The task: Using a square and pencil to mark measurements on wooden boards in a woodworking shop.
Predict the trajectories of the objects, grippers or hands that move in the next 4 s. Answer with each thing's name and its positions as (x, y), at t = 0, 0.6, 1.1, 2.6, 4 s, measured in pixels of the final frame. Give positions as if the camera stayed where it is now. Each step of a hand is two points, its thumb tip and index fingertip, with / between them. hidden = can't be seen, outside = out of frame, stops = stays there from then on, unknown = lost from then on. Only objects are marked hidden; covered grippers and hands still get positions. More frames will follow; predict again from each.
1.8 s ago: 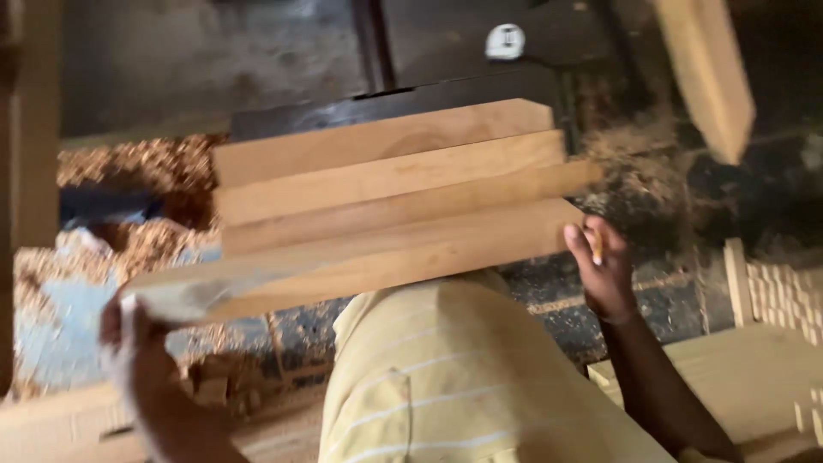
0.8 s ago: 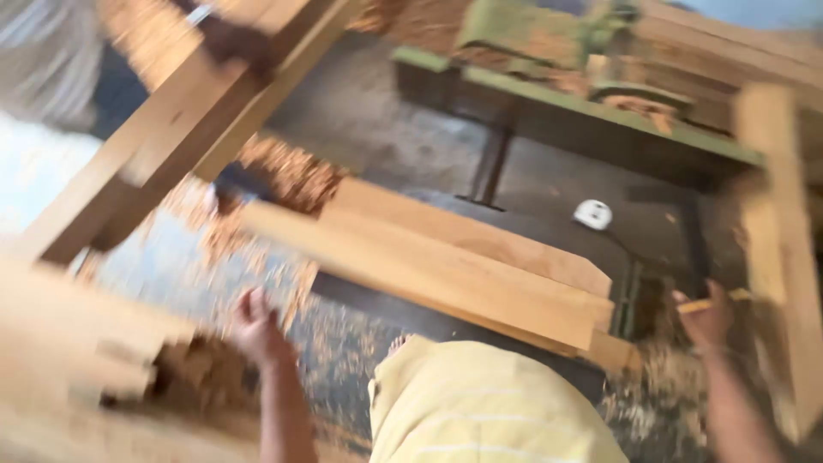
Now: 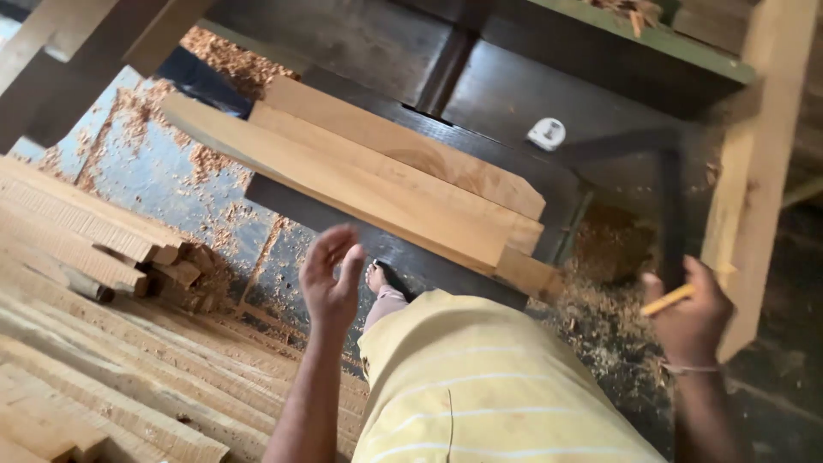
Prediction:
dark metal try square: (670, 186) (516, 205) (504, 236) (498, 234) (476, 215)
yellow pencil: (679, 296) (535, 301) (506, 335) (530, 240) (553, 299)
left hand: (361, 248)/(348, 230) (482, 171)/(474, 143) (504, 189)/(501, 160) (495, 188)/(497, 157) (467, 171)/(471, 140)
right hand: (643, 275)/(675, 263) (498, 296)/(527, 267) (493, 307)/(518, 284) (524, 222)/(526, 218) (537, 280)/(541, 275)

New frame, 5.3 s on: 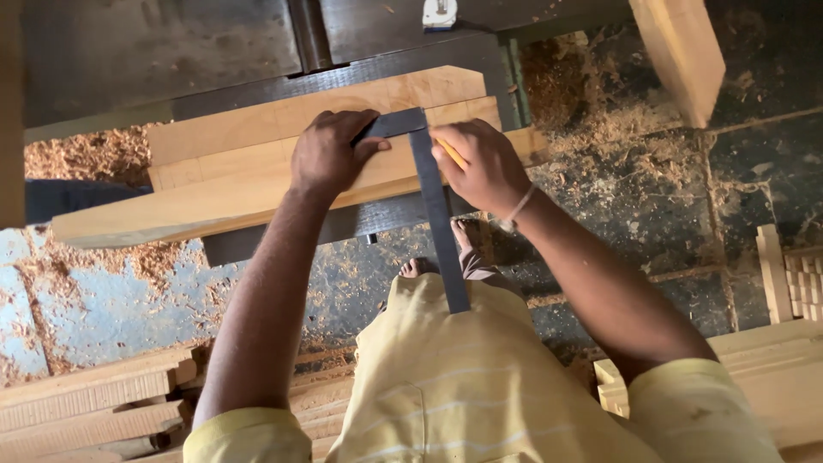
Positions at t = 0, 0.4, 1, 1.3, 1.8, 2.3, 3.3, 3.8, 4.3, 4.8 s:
dark metal try square: (430, 174) (429, 178) (428, 179) (390, 182) (387, 180) (389, 180) (392, 184) (285, 221) (295, 356) (258, 450)
yellow pencil: (451, 153) (440, 122) (468, 194) (487, 152) (466, 141) (465, 138) (395, 99) (455, 137) (428, 155) (424, 172)
left hand: (391, 146)/(372, 114) (383, 150)/(366, 121) (387, 151)/(370, 120) (358, 152)/(336, 127) (348, 152)/(324, 125) (353, 151)/(327, 126) (356, 155)/(330, 127) (245, 230)/(217, 215) (266, 425)/(237, 438) outside
right hand: (436, 151)/(435, 139) (419, 139)/(427, 146) (446, 189)/(449, 183) (456, 152)/(459, 149) (440, 140)/(442, 139) (438, 138)/(439, 135) (380, 120)/(393, 130) (429, 150)/(426, 146) (405, 173)/(402, 172) (401, 188)/(391, 182)

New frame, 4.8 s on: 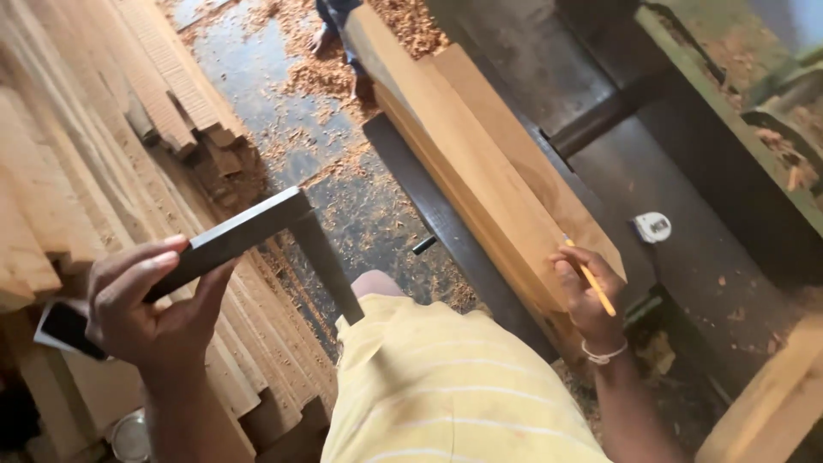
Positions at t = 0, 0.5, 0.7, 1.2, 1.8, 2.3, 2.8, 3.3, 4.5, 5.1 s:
long wooden board with a tapered end: (463, 165) (463, 165) (463, 165) (463, 165) (463, 165) (463, 165) (463, 189) (405, 194) (511, 235) (419, 267)
dark metal try square: (315, 242) (255, 161) (245, 132) (408, 15) (724, 286) (624, 259) (602, 235) (582, 255) (766, 371) (458, 184)
yellow pencil: (590, 278) (537, 256) (540, 257) (502, 246) (669, 395) (617, 352) (620, 320) (597, 348) (660, 446) (543, 226)
left hand: (232, 253)/(176, 261) (186, 192)/(92, 175) (204, 120)/(143, 82) (546, 162)/(577, 14) (456, 242)/(454, 209) (467, 260)/(454, 246) (522, 274)/(507, 256) (433, 284)/(413, 265) (440, 220)/(467, 178) (429, 228)/(437, 230)
right hand: (563, 261)/(563, 249) (509, 252)/(531, 223) (499, 259)/(542, 221) (468, 244)/(493, 198) (645, 352)/(646, 352) (596, 324)/(599, 321) (587, 302)/(592, 300) (574, 332)/(573, 326) (640, 404)/(656, 406) (490, 237)/(511, 197)

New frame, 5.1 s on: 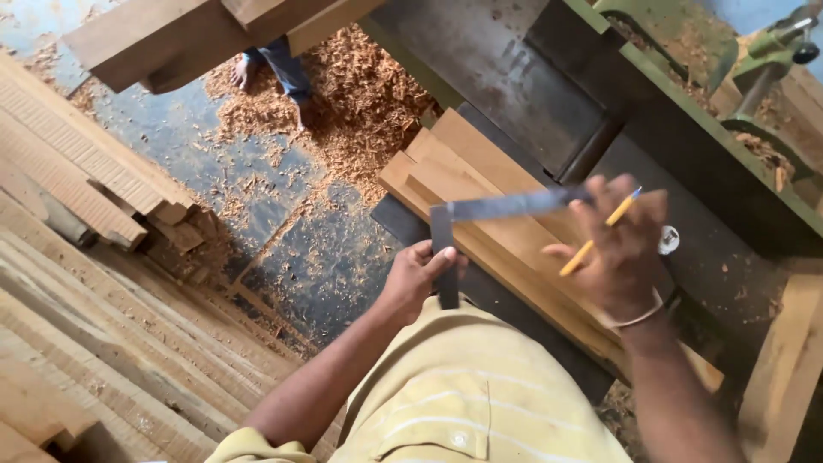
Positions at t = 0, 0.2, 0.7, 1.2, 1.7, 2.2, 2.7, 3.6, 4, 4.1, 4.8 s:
long wooden board with a tapered end: (540, 257) (540, 257) (540, 257) (540, 257) (540, 257) (540, 257) (540, 257) (540, 257) (540, 257) (540, 257) (580, 235)
dark metal try square: (489, 207) (439, 174) (437, 184) (428, 202) (433, 199) (433, 189) (432, 190) (441, 170) (440, 228) (464, 221) (474, 148)
yellow pencil: (601, 233) (496, 258) (489, 265) (491, 275) (447, 207) (429, 206) (426, 208) (410, 227) (505, 196) (568, 211) (736, 352)
left hand: (461, 255)/(464, 254) (452, 242)/(452, 237) (453, 280)/(448, 269) (454, 286)/(468, 265) (450, 295)/(459, 276) (449, 288)/(451, 282) (447, 291)/(452, 283) (453, 287)/(461, 276) (478, 303)/(485, 273) (485, 307)/(490, 265) (419, 221)/(424, 182)
right hand: (545, 253)/(564, 212) (465, 286)/(483, 242) (459, 288)/(479, 264) (459, 290)/(479, 272) (423, 219)/(421, 215) (406, 225)/(407, 224) (405, 228)/(405, 228) (398, 218)/(402, 213) (474, 215)/(474, 213) (532, 217)/(533, 215) (725, 325)/(718, 317)

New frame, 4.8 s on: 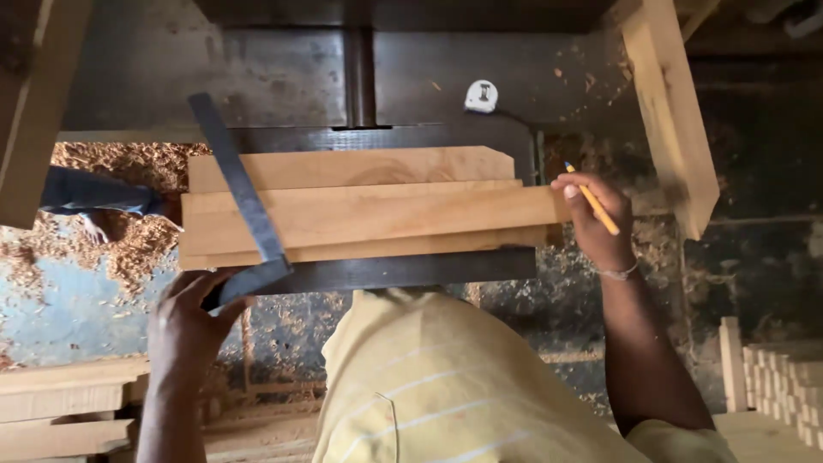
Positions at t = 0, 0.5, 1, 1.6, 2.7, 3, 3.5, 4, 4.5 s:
long wooden board with a tapered end: (386, 216) (399, 203) (380, 210) stops
dark metal try square: (251, 208) (412, 195) (451, 183) (452, 183) (450, 183) (450, 183) (451, 185) stops
yellow pencil: (593, 201) (569, 207) (566, 221) (555, 209) (502, 227) (501, 232) (510, 221) (492, 213) (545, 187)
left hand: (257, 312)/(234, 275) (387, 279)/(375, 250) (423, 259)/(412, 228) (425, 254)/(412, 223) (421, 254)/(410, 225) (421, 255)/(411, 227) (422, 255)/(412, 228) (420, 255)/(411, 227) (429, 255)/(422, 225)
right hand: (567, 184)/(562, 177) (549, 197)/(547, 188) (554, 207)/(549, 200) (528, 200)/(522, 190) (482, 225)/(483, 215) (480, 230)/(480, 220) (479, 217)/(479, 214) (472, 199)/(474, 196) (517, 184)/(514, 183)

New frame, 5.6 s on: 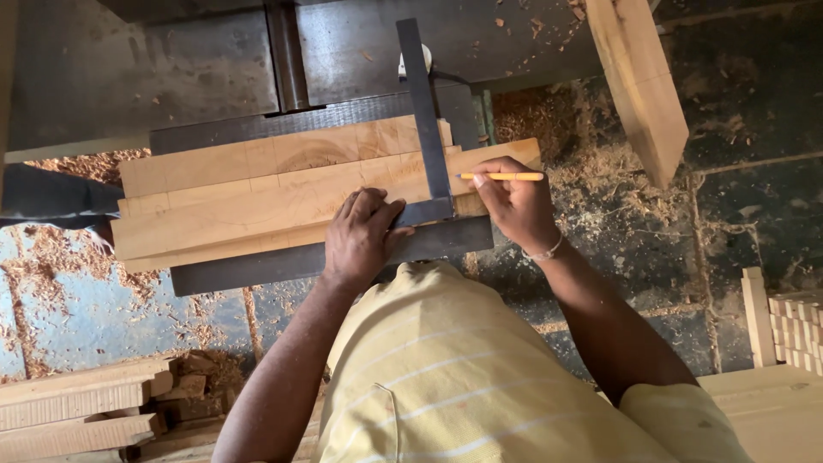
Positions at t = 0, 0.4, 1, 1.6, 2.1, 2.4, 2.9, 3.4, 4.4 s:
dark metal try square: (432, 152) (433, 151) (432, 155) (433, 159) (433, 158) (435, 157) (445, 176) (422, 197) (455, 199)
yellow pencil: (500, 176) (498, 177) (487, 202) (475, 188) (497, 134) (519, 156) (526, 155) (524, 270) (546, 188)
left hand: (413, 231)/(399, 203) (412, 231)/(399, 203) (413, 233)/(399, 207) (412, 237)/(401, 210) (414, 239)/(401, 211) (414, 237)/(402, 207) (416, 261)/(395, 226) (342, 142)/(345, 148) (419, 162)/(398, 135)
right hand: (478, 176)/(477, 171) (475, 180)/(473, 174) (468, 197)/(470, 194) (456, 180)/(456, 173) (471, 143)/(472, 141) (495, 158)/(492, 151) (511, 152)/(504, 145) (511, 284)/(503, 252) (528, 176)/(520, 172)

